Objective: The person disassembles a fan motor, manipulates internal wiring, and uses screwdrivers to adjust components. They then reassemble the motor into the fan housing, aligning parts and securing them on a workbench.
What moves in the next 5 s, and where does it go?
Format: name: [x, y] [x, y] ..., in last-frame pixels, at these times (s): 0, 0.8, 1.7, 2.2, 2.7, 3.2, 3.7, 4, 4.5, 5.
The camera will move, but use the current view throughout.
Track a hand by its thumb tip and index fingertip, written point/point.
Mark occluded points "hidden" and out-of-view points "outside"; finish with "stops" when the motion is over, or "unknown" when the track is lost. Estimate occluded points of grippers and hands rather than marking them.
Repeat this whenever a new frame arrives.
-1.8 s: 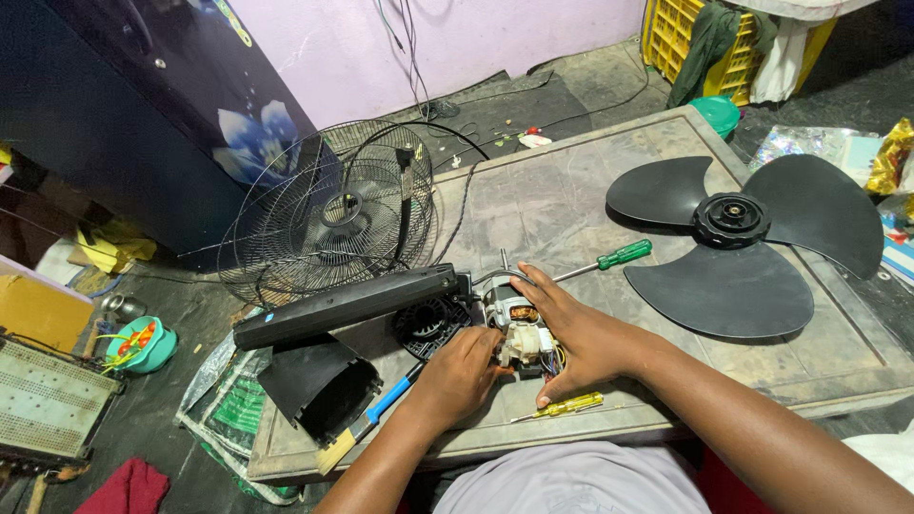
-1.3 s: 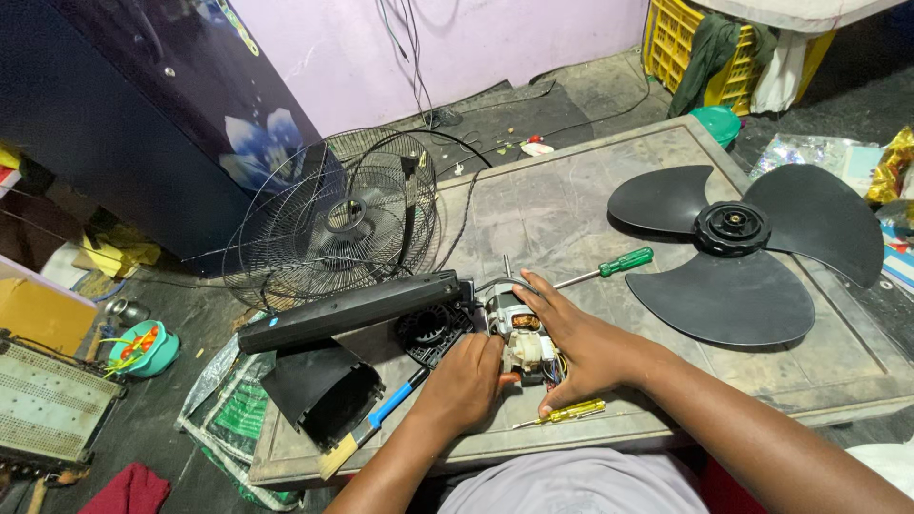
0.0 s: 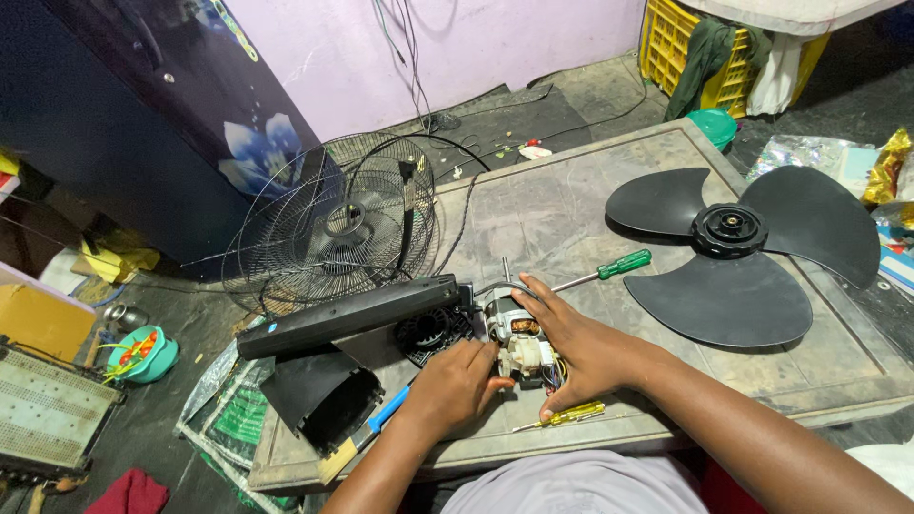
left hand: [510, 385]/[494, 345] [516, 383]/[497, 348] [513, 390]/[484, 370] [514, 379]/[496, 374] [514, 386]/[495, 378] [511, 375]/[499, 381] [514, 380]/[494, 357] [505, 382]/[497, 347] stops
right hand: [547, 422]/[518, 289] [549, 424]/[519, 289] [548, 420]/[519, 288] [546, 421]/[519, 289] [547, 422]/[520, 290] [541, 418]/[523, 287] [568, 380]/[519, 304] [565, 364]/[522, 307] [557, 355]/[522, 308] [560, 359]/[521, 309]

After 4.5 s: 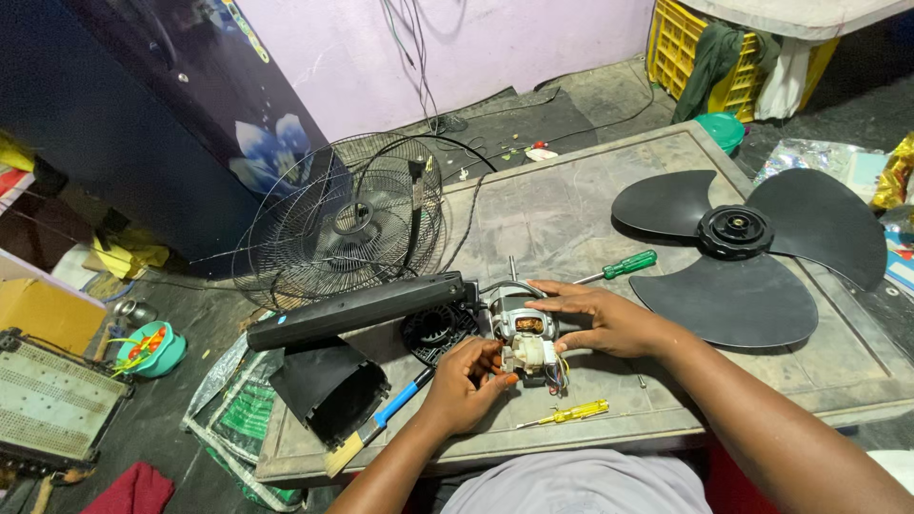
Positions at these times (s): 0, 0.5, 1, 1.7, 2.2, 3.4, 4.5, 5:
right hand: [561, 353]/[527, 306] [564, 356]/[526, 307] [565, 360]/[526, 306] [568, 367]/[524, 306] [566, 369]/[525, 307] [565, 370]/[524, 307] [570, 392]/[518, 302] [571, 389]/[520, 301]

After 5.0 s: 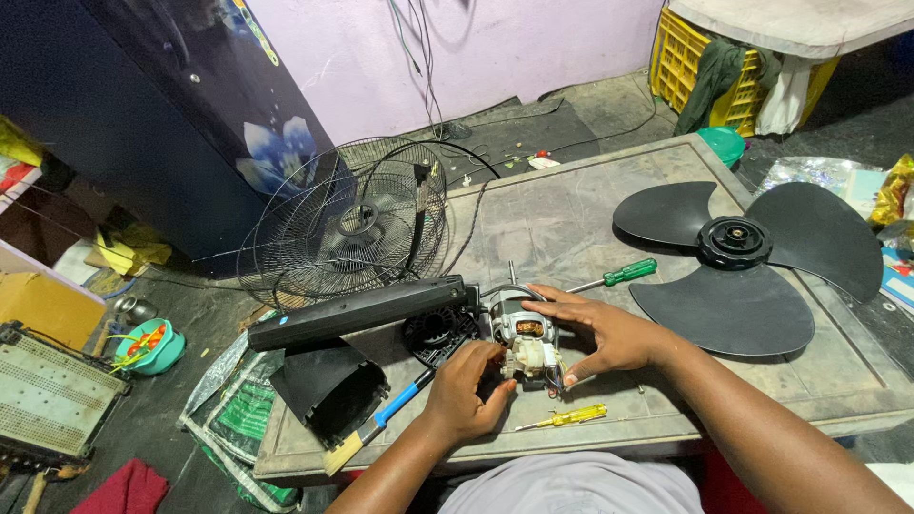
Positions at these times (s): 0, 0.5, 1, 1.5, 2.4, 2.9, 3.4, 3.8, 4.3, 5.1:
left hand: [512, 383]/[500, 350] [509, 381]/[499, 345] [509, 381]/[498, 345] [508, 381]/[499, 344] [514, 383]/[504, 358] [525, 389]/[521, 365] [524, 385]/[518, 353] [521, 384]/[509, 350] stops
right hand: [571, 392]/[521, 305] [569, 392]/[522, 304] [570, 394]/[521, 306] [569, 393]/[522, 304] [573, 398]/[521, 305] [563, 409]/[516, 304] [547, 403]/[516, 295] stops

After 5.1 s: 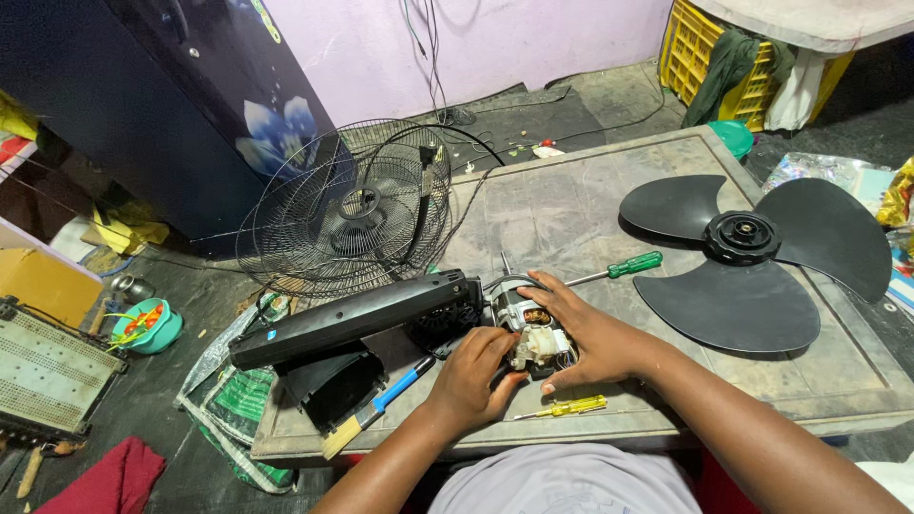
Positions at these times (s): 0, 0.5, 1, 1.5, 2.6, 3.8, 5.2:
yellow tester screwdriver: [568, 408] [568, 408] [568, 408] [568, 408] [568, 408] [541, 411] [613, 375]
left hand: [522, 378]/[515, 337] [525, 378]/[512, 337] [518, 377]/[503, 333] [524, 375]/[512, 335] [503, 346]/[488, 326] [501, 347]/[483, 336] [504, 376]/[504, 365]
right hand: [546, 396]/[521, 287] [543, 390]/[520, 289] [544, 389]/[521, 288] [545, 391]/[521, 288] [546, 385]/[522, 287] [561, 418]/[552, 401] [635, 363]/[620, 352]

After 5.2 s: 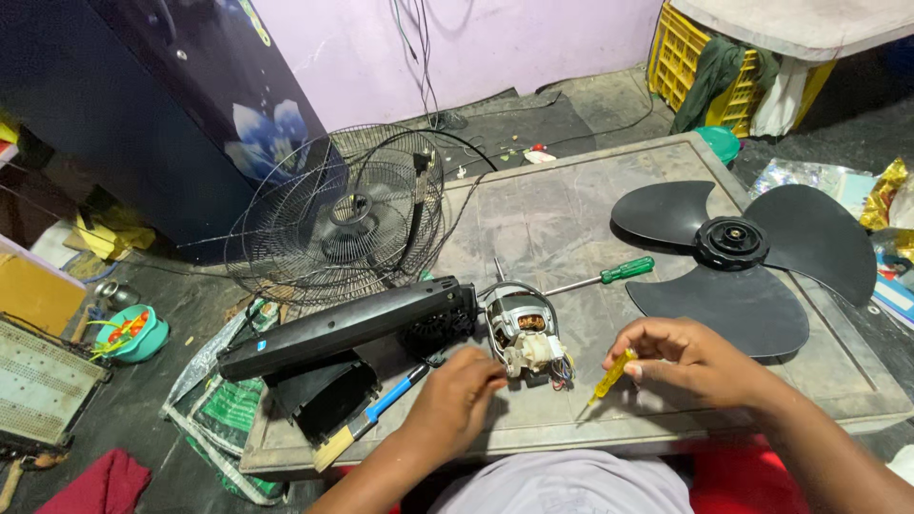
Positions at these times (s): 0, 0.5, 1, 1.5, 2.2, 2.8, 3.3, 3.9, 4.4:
yellow tester screwdriver: [608, 381] [601, 359] stops
left hand: [500, 384]/[500, 373] [462, 368]/[463, 349] [451, 379]/[469, 364] [478, 376]/[485, 363] [496, 378]/[502, 365] [490, 380]/[502, 364] [494, 371]/[497, 365] [493, 374]/[500, 364] [500, 373]/[499, 364]
right hand: [631, 369]/[615, 359] [618, 333]/[602, 321] [618, 329]/[602, 318] [615, 332]/[599, 322] [610, 338]/[597, 324] stops

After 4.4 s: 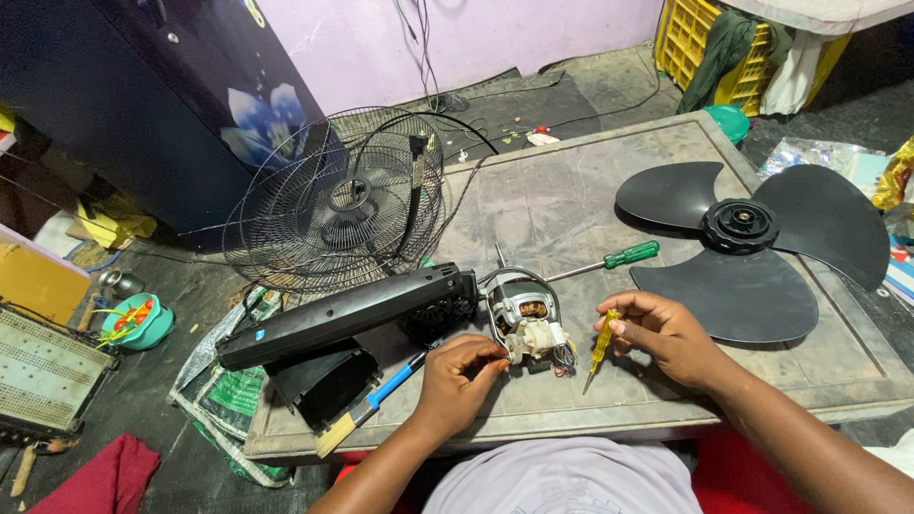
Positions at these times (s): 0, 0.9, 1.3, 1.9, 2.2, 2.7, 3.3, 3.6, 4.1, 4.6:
exposed metal fan motor: [528, 321] [528, 321] [528, 321] [526, 328] [481, 365] stops
yellow tester screwdriver: [601, 344] [600, 345] [602, 346] [603, 337] [493, 348] [431, 345] [437, 349] [436, 352] [436, 354] [324, 320]
left hand: [501, 363]/[499, 354] [501, 367]/[494, 348] [502, 363]/[498, 353] [501, 366]/[492, 345] [485, 364]/[483, 338] [409, 342]/[413, 331] [419, 345]/[419, 341] [425, 350]/[422, 343] [426, 355]/[423, 345] [286, 323]/[284, 312]
right hand: [614, 327]/[600, 314] [614, 326]/[598, 313] [614, 326]/[598, 313] [618, 320]/[607, 291] [511, 367]/[511, 338] [444, 363]/[442, 339] [454, 359]/[436, 341] [453, 362]/[437, 346] [453, 368]/[440, 349] [537, 207]/[529, 205]

